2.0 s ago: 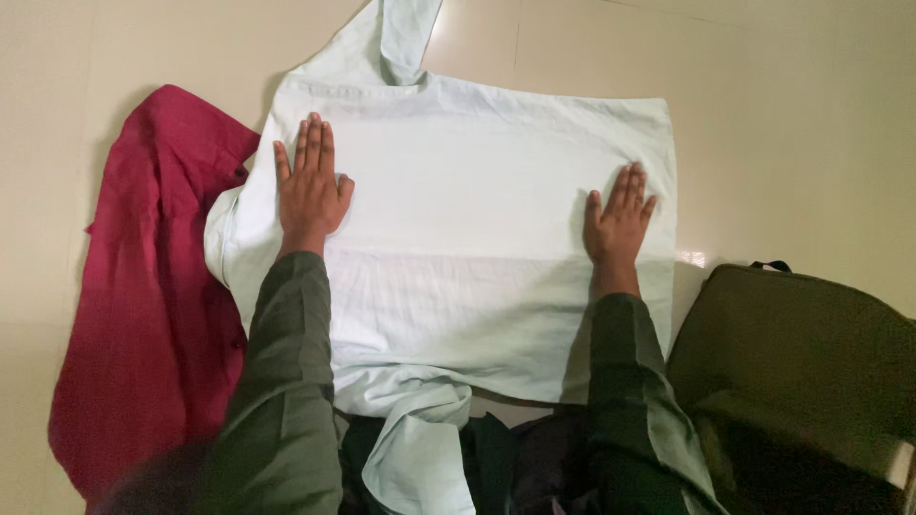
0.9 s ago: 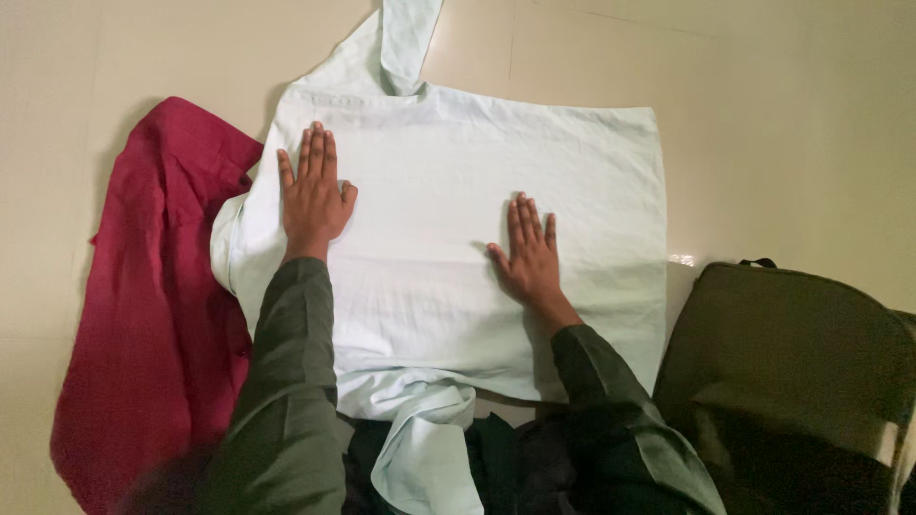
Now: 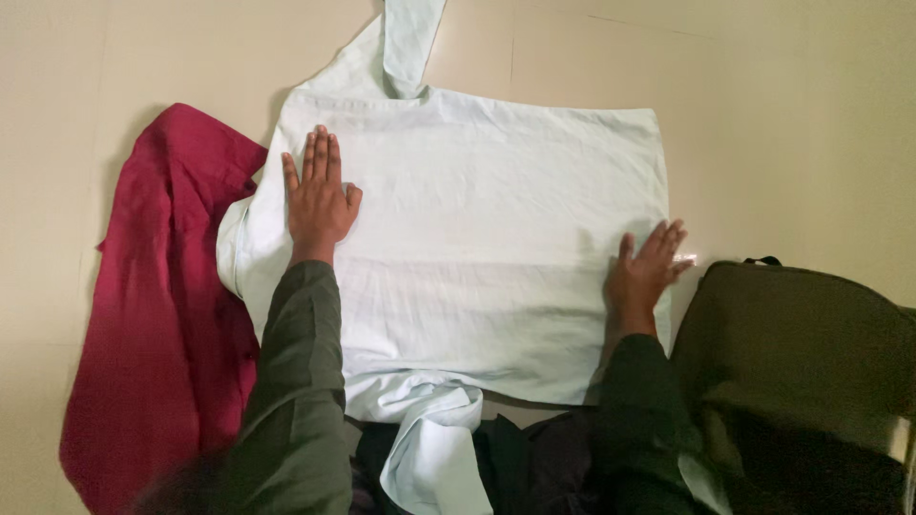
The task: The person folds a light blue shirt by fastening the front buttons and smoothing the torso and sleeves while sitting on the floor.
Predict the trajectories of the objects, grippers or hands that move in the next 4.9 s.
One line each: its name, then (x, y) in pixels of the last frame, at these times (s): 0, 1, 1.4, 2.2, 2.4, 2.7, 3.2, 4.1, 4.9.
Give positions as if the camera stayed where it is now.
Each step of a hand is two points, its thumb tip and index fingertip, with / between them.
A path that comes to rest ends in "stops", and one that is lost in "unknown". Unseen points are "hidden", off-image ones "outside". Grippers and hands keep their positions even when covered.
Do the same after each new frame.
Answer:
left hand: (350, 186)/(330, 134) (417, 192)/(392, 148) (419, 207)/(389, 165) (347, 176)/(314, 134) (344, 175)/(311, 133) (356, 177)/(322, 136) (402, 246)/(380, 201) (403, 242)/(377, 196) (432, 313)/(409, 268)
right hand: (629, 236)/(666, 223) (471, 221)/(503, 181) (473, 220)/(506, 180) (473, 220)/(504, 180) (473, 220)/(505, 180) (474, 221)/(506, 181) (472, 219)/(506, 180) (531, 277)/(558, 245) (477, 307)/(498, 270)

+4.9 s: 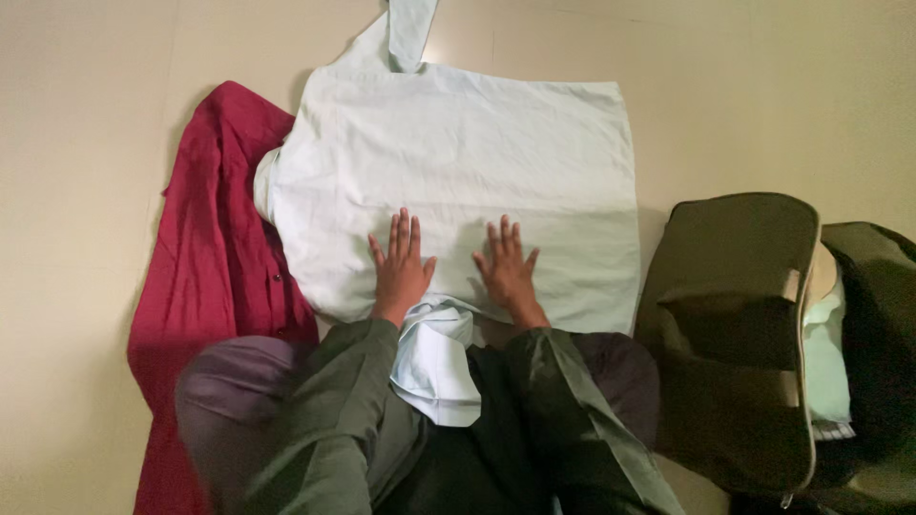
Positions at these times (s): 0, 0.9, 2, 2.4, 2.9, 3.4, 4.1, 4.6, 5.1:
light blue shirt: (452, 196) (452, 196) (452, 196) (471, 195) (474, 193) (480, 188) (474, 182) (476, 195) (483, 217)
left hand: (435, 261)/(413, 219) (451, 316)/(434, 288) (444, 306)/(428, 299) (451, 355)/(449, 316) (421, 377)/(425, 317) (430, 305)/(432, 284) (408, 264)/(395, 249) (410, 298)/(398, 287) (420, 348)/(412, 332)
right hand: (475, 255)/(492, 224) (484, 311)/(485, 286) (473, 340)/(479, 305) (489, 366)/(479, 332) (614, 304)/(624, 297) (605, 301)/(611, 291) (574, 284)/(589, 267) (651, 286)/(648, 277) (666, 308)/(654, 297)

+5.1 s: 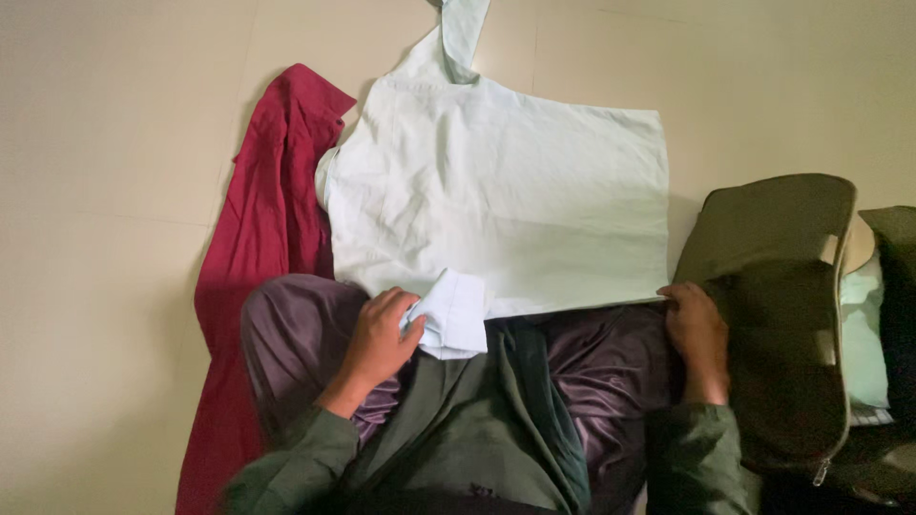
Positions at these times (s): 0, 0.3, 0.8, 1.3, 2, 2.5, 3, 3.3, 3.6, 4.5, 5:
light blue shirt: (492, 200) (492, 181) (490, 165) (483, 165) stops
left hand: (423, 317)/(416, 301) (430, 208)/(420, 193) (376, 195)/(366, 167) (346, 219)/(354, 212) (344, 196)/(345, 189) (441, 226)/(429, 208) (422, 229)/(399, 196) (422, 223)/(397, 195) (399, 219)/(355, 208) stops
right hand: (674, 301)/(662, 291) (674, 239)/(669, 227) (626, 229)/(632, 218) (596, 231)/(615, 207) (594, 243)/(618, 216) (477, 226)/(483, 199) (512, 219)/(535, 195) (514, 220)/(537, 196) (511, 221)/(534, 197) (463, 223)/(473, 196) (559, 211)/(582, 195)

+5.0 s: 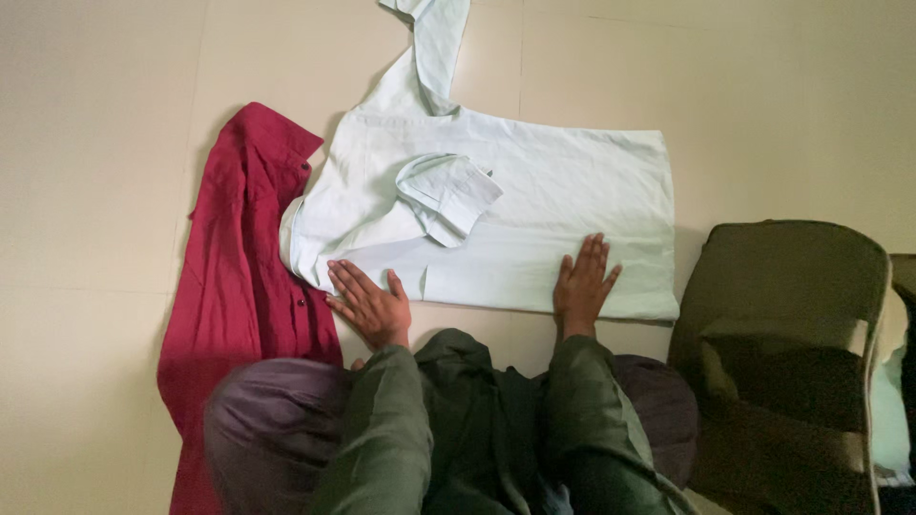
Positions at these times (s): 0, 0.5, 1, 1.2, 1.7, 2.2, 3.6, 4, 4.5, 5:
right hand: (569, 255)/(592, 235) (620, 238)/(652, 227) (424, 275)/(438, 248) (472, 271)/(489, 239) (595, 251)/(619, 233) (636, 252)/(663, 239) (668, 220)/(672, 222) (638, 261)/(641, 252) (665, 262)/(665, 254) (629, 242)/(636, 230)

